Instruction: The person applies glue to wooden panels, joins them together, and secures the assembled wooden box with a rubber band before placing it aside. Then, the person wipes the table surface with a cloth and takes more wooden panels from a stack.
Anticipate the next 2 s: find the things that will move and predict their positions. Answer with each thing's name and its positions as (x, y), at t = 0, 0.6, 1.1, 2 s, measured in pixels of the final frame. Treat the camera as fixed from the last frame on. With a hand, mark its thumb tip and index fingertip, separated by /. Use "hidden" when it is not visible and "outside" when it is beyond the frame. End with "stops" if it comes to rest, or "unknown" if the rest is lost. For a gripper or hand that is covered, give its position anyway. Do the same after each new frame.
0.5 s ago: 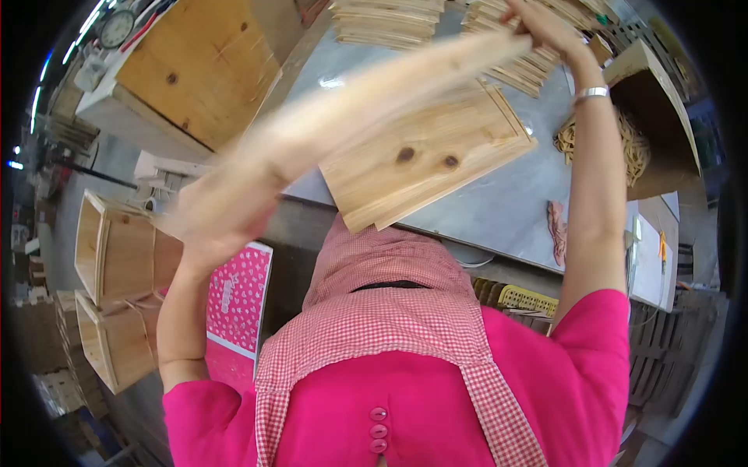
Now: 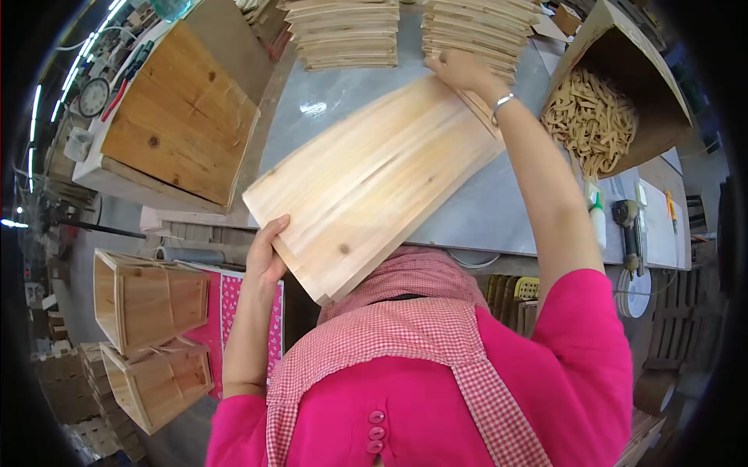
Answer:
bunch of light wooden panels: (368, 181) (350, 180) (351, 159) (347, 160)
left hand: (286, 220)/(290, 208) (265, 240)/(258, 230) (253, 215)/(259, 208) (266, 192)/(270, 191)
right hand: (427, 59)/(442, 62) (415, 114)/(428, 98) (417, 100)/(437, 96) (428, 103)/(436, 105)

